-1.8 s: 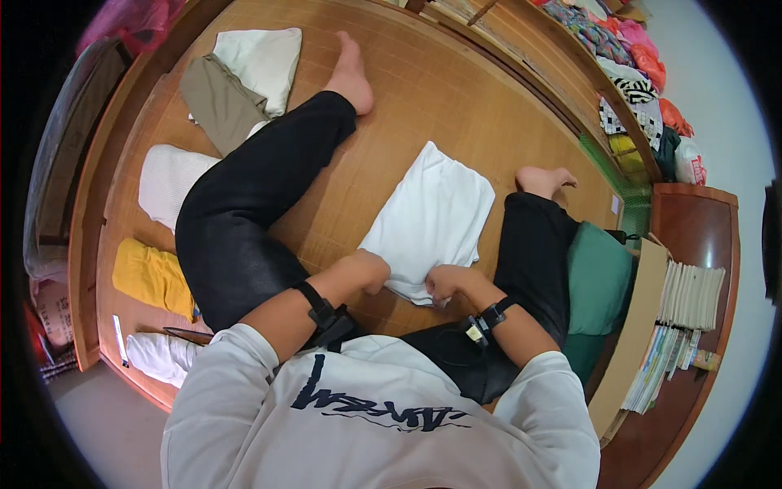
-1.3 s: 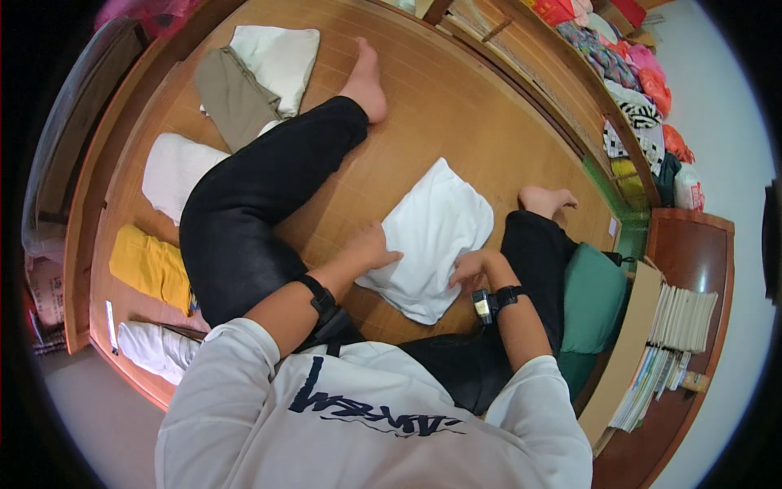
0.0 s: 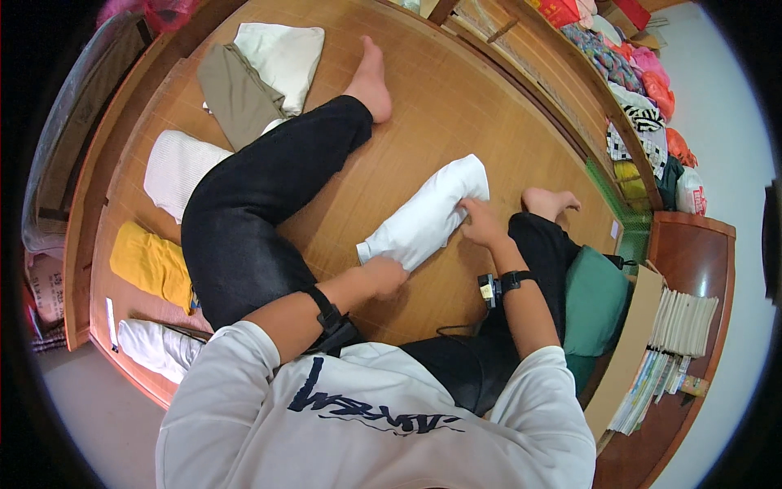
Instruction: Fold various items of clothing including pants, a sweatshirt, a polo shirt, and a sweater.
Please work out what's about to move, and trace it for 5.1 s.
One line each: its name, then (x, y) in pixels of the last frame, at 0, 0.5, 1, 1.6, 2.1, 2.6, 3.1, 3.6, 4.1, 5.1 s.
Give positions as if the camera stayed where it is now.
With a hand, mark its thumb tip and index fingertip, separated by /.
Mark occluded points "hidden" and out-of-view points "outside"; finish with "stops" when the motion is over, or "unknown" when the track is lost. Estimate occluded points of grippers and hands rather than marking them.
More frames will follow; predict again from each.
white shirt: (425, 216) (436, 222) (423, 225) (469, 242) (537, 384) (544, 381) (538, 370) (550, 380) stops
cream ribbed sweater: (181, 172) (181, 172) (181, 172) (181, 172) (181, 172) (181, 172) (181, 172) (181, 172) (181, 172) (183, 142)
left hand: (389, 294)/(389, 284) (400, 286)/(423, 249) (402, 237)/(390, 214) (427, 249)/(431, 227) (533, 383)/(525, 350) (532, 378)/(546, 354) (525, 384)/(553, 366) (421, 304)/(431, 280) (328, 267)/(324, 257) (181, 174)/(180, 170)
right hand: (468, 223)/(462, 205) (428, 202)/(434, 182) (447, 206)/(453, 210) (517, 231)/(503, 219) (563, 386)/(559, 370) (567, 380)/(567, 373) (560, 385)/(562, 393) (562, 381)/(569, 378) (561, 198)/(556, 191) (566, 206)/(559, 202)

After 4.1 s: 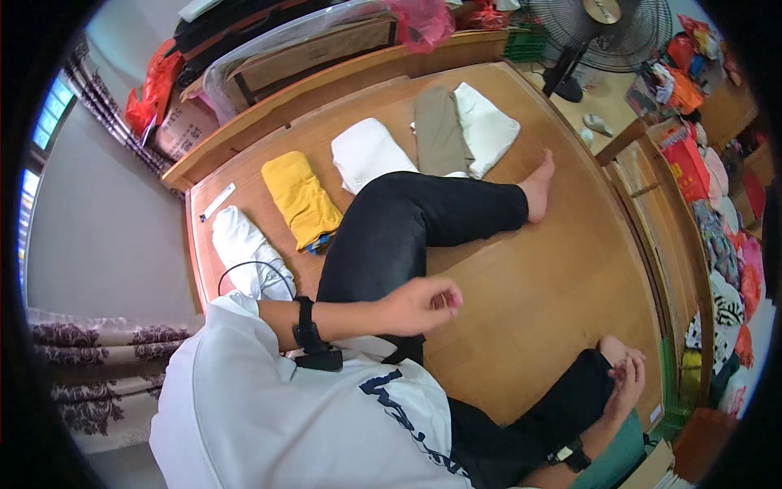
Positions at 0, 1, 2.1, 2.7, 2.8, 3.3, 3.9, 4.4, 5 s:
cream ribbed sweater: (370, 155) (383, 152) (647, 290) (651, 363) (652, 358) (635, 365) (609, 401) (584, 385) (646, 342)
left hand: (452, 314)/(453, 306) (363, 172)/(364, 169) (738, 196)/(724, 197) (767, 248)/(753, 254) unknown
right hand: (632, 360)/(631, 353) (631, 372)/(628, 367) (584, 337)/(629, 332) (575, 425)/(611, 392) (575, 417)/(613, 398) (617, 452)/(632, 426) (599, 409)/(614, 384) (618, 390)/(645, 383) (699, 421)/(698, 430)

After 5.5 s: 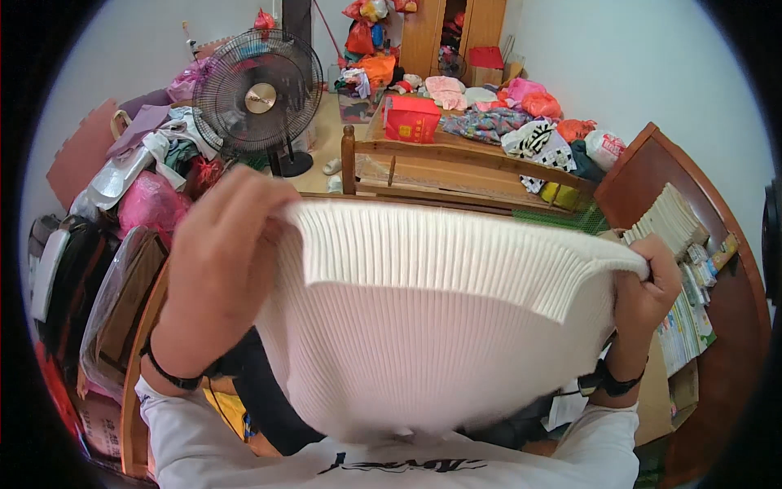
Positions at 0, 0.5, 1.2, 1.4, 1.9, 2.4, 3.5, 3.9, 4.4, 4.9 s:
cream ribbed sweater: (428, 320) (417, 317) (414, 315) (411, 315) (409, 312) (414, 314) (420, 322) (413, 327) (411, 316) (416, 322)
left hand: (268, 218)/(285, 197) (357, 260)/(344, 244) (350, 344)/(337, 346) (324, 310)/(313, 303) (264, 274)/(254, 260) (386, 368)/(382, 361) (277, 276)/(280, 282) (265, 272)/(267, 271) (425, 344)/(429, 328) (415, 366)/(421, 351)
right hand: (618, 253)/(627, 256) (478, 253)/(493, 235) (519, 333)/(532, 323) (528, 321)/(535, 318) (532, 328)/(542, 329) (503, 303)/(509, 295) (425, 390)/(438, 390) (419, 391)/(432, 391) (415, 392)/(428, 393) (558, 304)/(557, 309)

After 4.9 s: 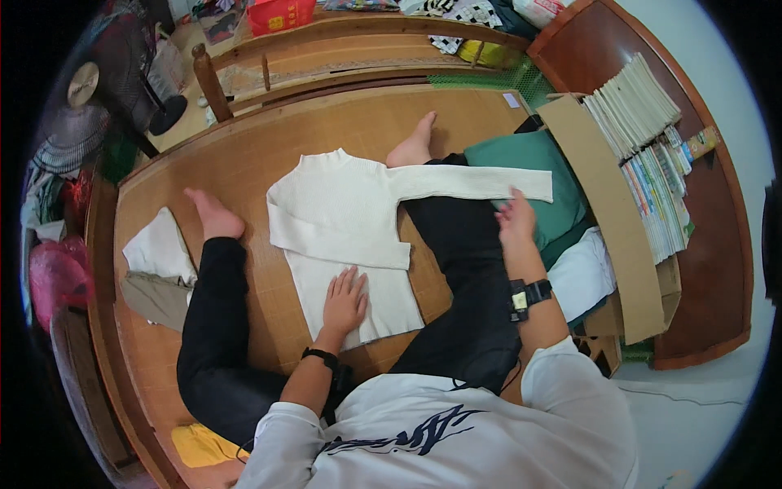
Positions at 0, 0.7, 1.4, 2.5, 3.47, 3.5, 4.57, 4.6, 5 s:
cream ribbed sweater: (346, 244) (343, 248) (334, 256) (330, 260) (361, 284) (359, 284) (333, 270) (340, 271) (362, 286)
left hand: (364, 297)/(363, 277) (311, 265)/(325, 262) (320, 317)/(318, 326) (258, 224)/(252, 233) (320, 314)/(312, 305) (323, 308)/(315, 302) (351, 322)/(343, 312) (360, 323)/(353, 313) (303, 300)/(298, 286)
right hand: (512, 188)/(511, 192) (374, 244)/(369, 218) (373, 249)/(376, 233) (374, 185)/(382, 176) (336, 267)/(326, 242) (326, 264)/(317, 238) (349, 213)/(335, 219) (357, 218)/(343, 224) (349, 243)/(332, 236)

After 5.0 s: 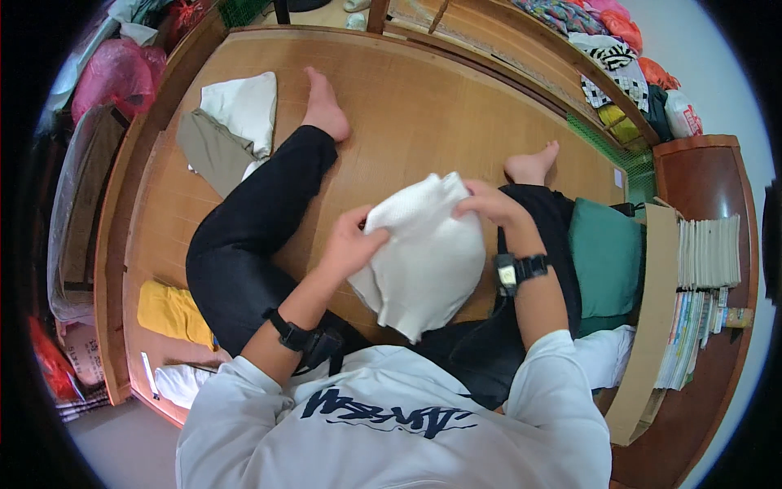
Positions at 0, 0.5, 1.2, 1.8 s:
cream ribbed sweater: (423, 254) (420, 254) (415, 270) (441, 230)
left hand: (386, 237)/(387, 221) (410, 282)/(416, 269) (390, 274)/(386, 256) (404, 229)/(399, 212)
right hand: (455, 213)/(440, 197) (458, 223)/(448, 215) (443, 257)/(439, 250) (477, 211)/(480, 200)

